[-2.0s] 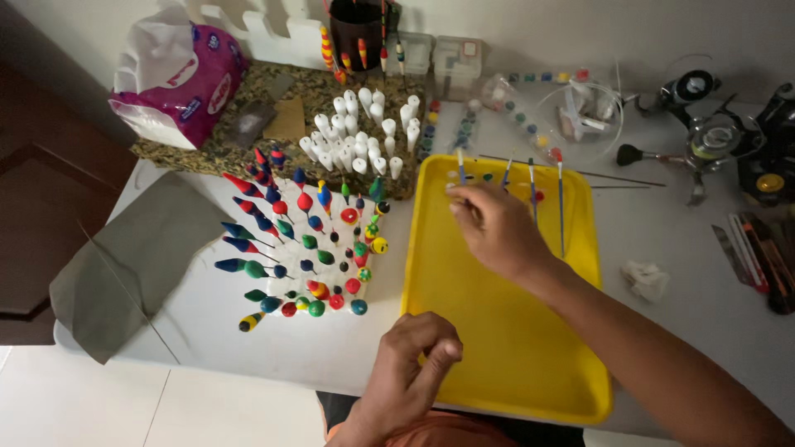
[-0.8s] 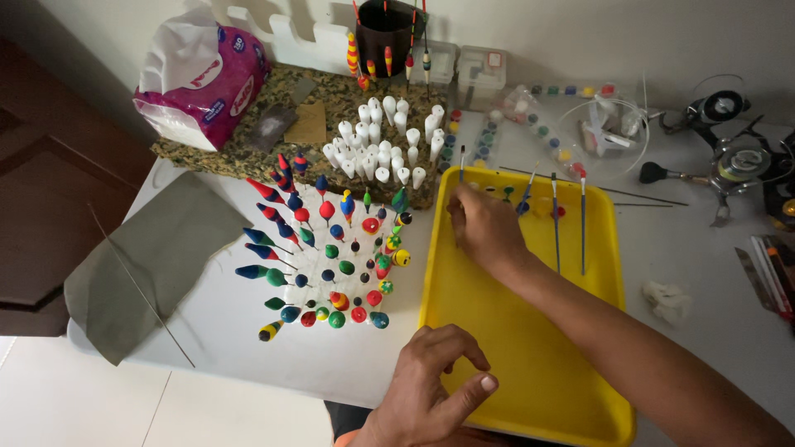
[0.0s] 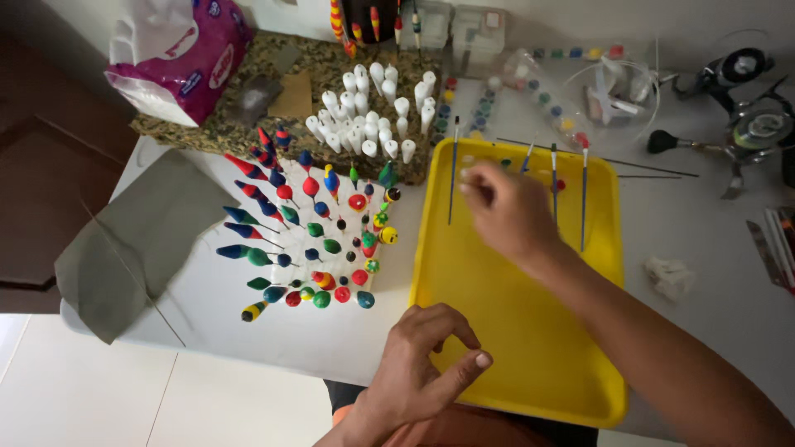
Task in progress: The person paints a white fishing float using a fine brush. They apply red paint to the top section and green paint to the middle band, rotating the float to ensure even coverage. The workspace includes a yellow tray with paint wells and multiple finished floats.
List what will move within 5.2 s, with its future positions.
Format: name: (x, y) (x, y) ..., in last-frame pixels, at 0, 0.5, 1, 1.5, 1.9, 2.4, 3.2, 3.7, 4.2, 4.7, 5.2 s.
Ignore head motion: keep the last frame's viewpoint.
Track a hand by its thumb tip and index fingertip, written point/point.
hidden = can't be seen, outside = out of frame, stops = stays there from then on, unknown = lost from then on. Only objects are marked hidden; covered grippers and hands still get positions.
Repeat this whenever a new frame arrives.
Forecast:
white fishing float: hidden hidden hidden hidden (361, 64) (540, 203) (564, 246) (544, 238) (574, 251) (583, 250) (561, 246)
blue paintbrush with red tip: (584, 196) (584, 196) (584, 196) (584, 196) (584, 196) (584, 196) (584, 196) (584, 196) (611, 184) (607, 200) (606, 195)
left hand: (489, 354)/(474, 349) (491, 352)/(473, 345) (485, 359)/(467, 346) (482, 361)/(467, 346) (484, 359)/(465, 343) (495, 295)/(480, 272) (532, 268)/(535, 262) (519, 261)/(522, 256) (542, 276)/(546, 269) (552, 269)/(553, 267) (542, 265)/(537, 270)
right hand: (467, 190)/(472, 192) (488, 141)/(487, 135) (355, 61)/(357, 65) (361, 70)/(363, 75) (367, 46)/(368, 48) (571, 184)/(559, 185) (688, 192)/(688, 189) (606, 206)/(602, 198) (608, 212)/(603, 204) (610, 209)/(609, 201) (600, 198)/(611, 190)

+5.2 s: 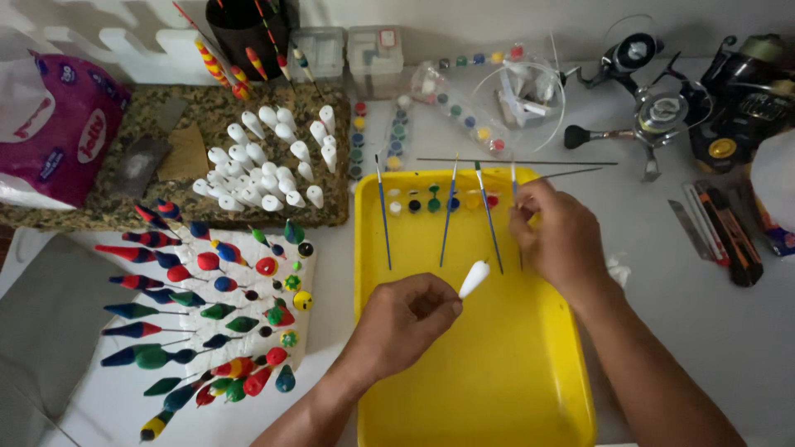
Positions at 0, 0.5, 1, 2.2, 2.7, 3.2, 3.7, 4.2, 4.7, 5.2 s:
white fishing float: (475, 278) (471, 270) (458, 260) (441, 257) (434, 256) (438, 265) (445, 273) (448, 275) (447, 272) (455, 281)
blue paintbrush with red tip: (517, 211) (559, 187) (625, 221) (524, 180) (533, 182) (593, 216) (552, 249) (547, 248) (563, 244) (550, 251)
left hand: (458, 303)/(455, 308) (452, 296)/(449, 299) (440, 282)/(439, 289) (430, 272)/(440, 263) (423, 267)/(435, 263) (435, 278)/(432, 266) (444, 286)/(443, 272) (448, 288)/(449, 278) (445, 283)/(454, 277) (451, 291)/(457, 283)
right hand: (513, 213)/(521, 203) (561, 203)/(553, 178) (609, 221)/(598, 217) (510, 187)/(510, 183) (518, 189)/(515, 184) (561, 217)/(560, 220) (521, 259)/(513, 256) (518, 257)/(508, 252) (528, 252)/(523, 249) (520, 259)/(514, 262)

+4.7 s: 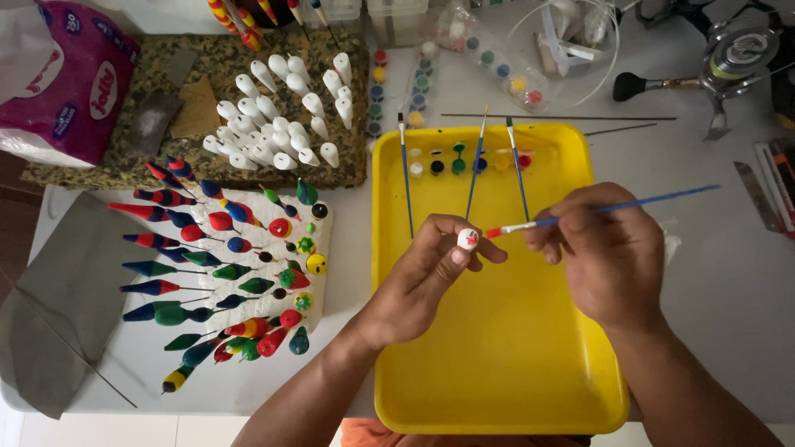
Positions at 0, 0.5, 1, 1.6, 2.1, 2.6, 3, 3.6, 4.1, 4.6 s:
white fishing float: (467, 240) (475, 249) (477, 252) (478, 250) (478, 251) (477, 248) (479, 253) (477, 252) stops
blue paintbrush with red tip: (601, 210) (586, 217) (582, 210) (597, 225) (599, 222) (607, 227) (598, 223) (596, 223) (606, 229) (606, 226)
left hand: (464, 252)/(475, 245) (470, 260)/(478, 251) (473, 265)/(484, 260) (476, 266)/(478, 256) (473, 264)/(485, 253) (468, 258)/(486, 252) (470, 259)/(489, 256) (472, 264)/(480, 255) (471, 262)/(472, 249) (474, 264)/(471, 250)
right hand: (562, 218)/(555, 215) (551, 226)/(544, 230) (552, 216)/(547, 220) (553, 234)/(549, 228) (555, 227)/(550, 226) (564, 233)/(560, 232) (557, 228)/(550, 230) (556, 228)/(550, 228) (562, 229)/(561, 235) (561, 223)/(558, 227)

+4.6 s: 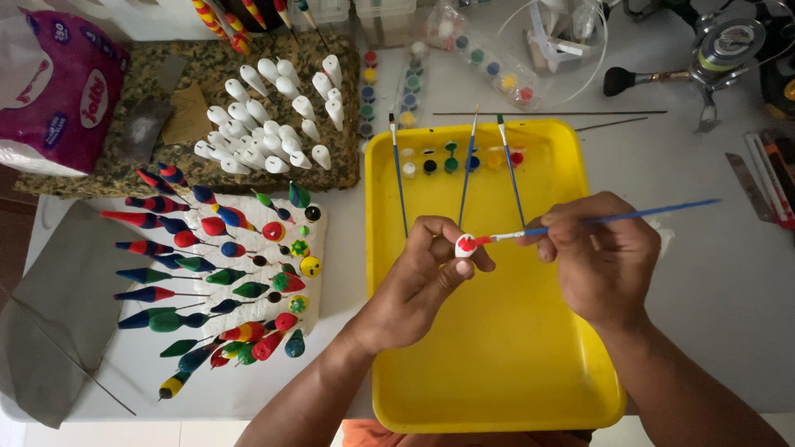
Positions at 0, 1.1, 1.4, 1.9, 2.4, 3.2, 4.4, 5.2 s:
left hand: (465, 263)/(462, 248) (462, 261)/(464, 251) (464, 263)/(470, 253) (463, 262)/(471, 254) (462, 259)/(472, 254) (467, 266)/(468, 253) (456, 256)/(475, 246) (455, 258)/(481, 259)
right hand: (551, 219)/(548, 223) (552, 221)/(550, 228) (544, 228)/(542, 227) (548, 234)/(547, 232) (555, 231)/(551, 234) (547, 235)/(545, 232) (557, 233)/(556, 236) (556, 222)/(551, 226)

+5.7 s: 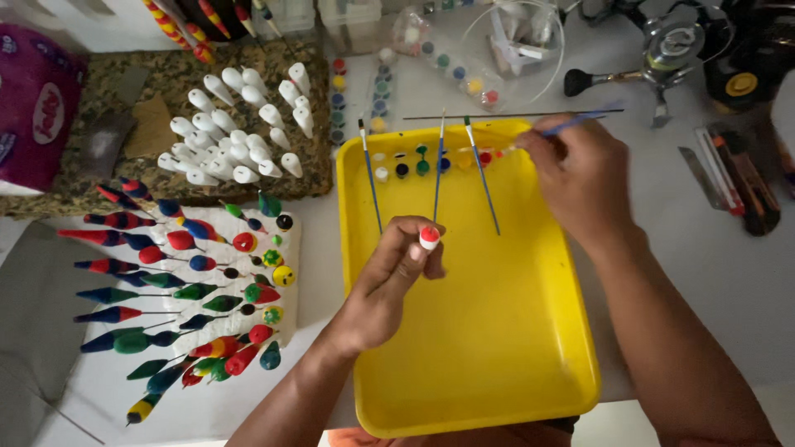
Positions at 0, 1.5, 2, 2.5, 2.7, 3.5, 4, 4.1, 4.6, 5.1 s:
white fishing float: (429, 237) (440, 250) stops
blue paintbrush with red tip: (553, 130) (562, 212) (556, 212) (556, 219) (554, 218) (560, 219) (554, 219) (554, 218) (553, 216) (562, 220)
left hand: (416, 248)/(439, 237) (439, 266)/(436, 252) (441, 265)/(434, 253) stops
right hand: (519, 140)/(536, 136) (523, 221)/(513, 223) (513, 225)/(508, 228) (513, 228)/(509, 229) (511, 229)/(508, 228) (518, 234)/(518, 236) (511, 230)/(507, 230) (512, 226)/(506, 227) (512, 228)/(508, 227) (520, 228)/(519, 230)

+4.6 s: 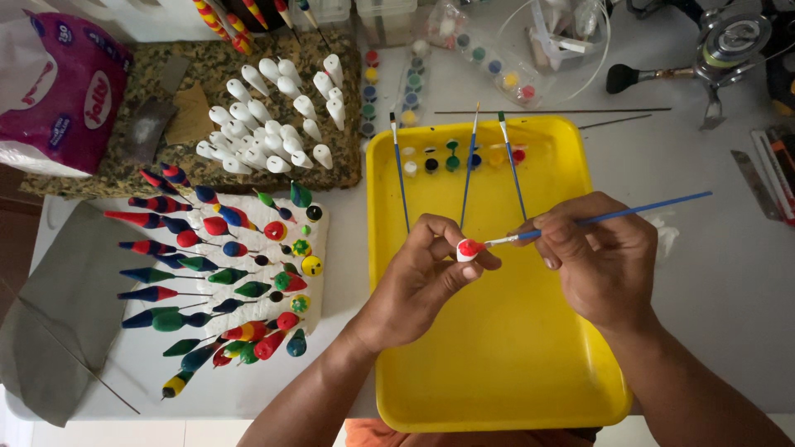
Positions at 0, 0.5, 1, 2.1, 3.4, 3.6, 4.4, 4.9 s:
left hand: (474, 269)/(459, 253) (472, 268)/(457, 251) (472, 267)/(459, 251) (467, 261)/(473, 247) (460, 256)/(485, 247) (459, 255)/(484, 247) (459, 253)/(485, 248) (460, 253)/(486, 258)

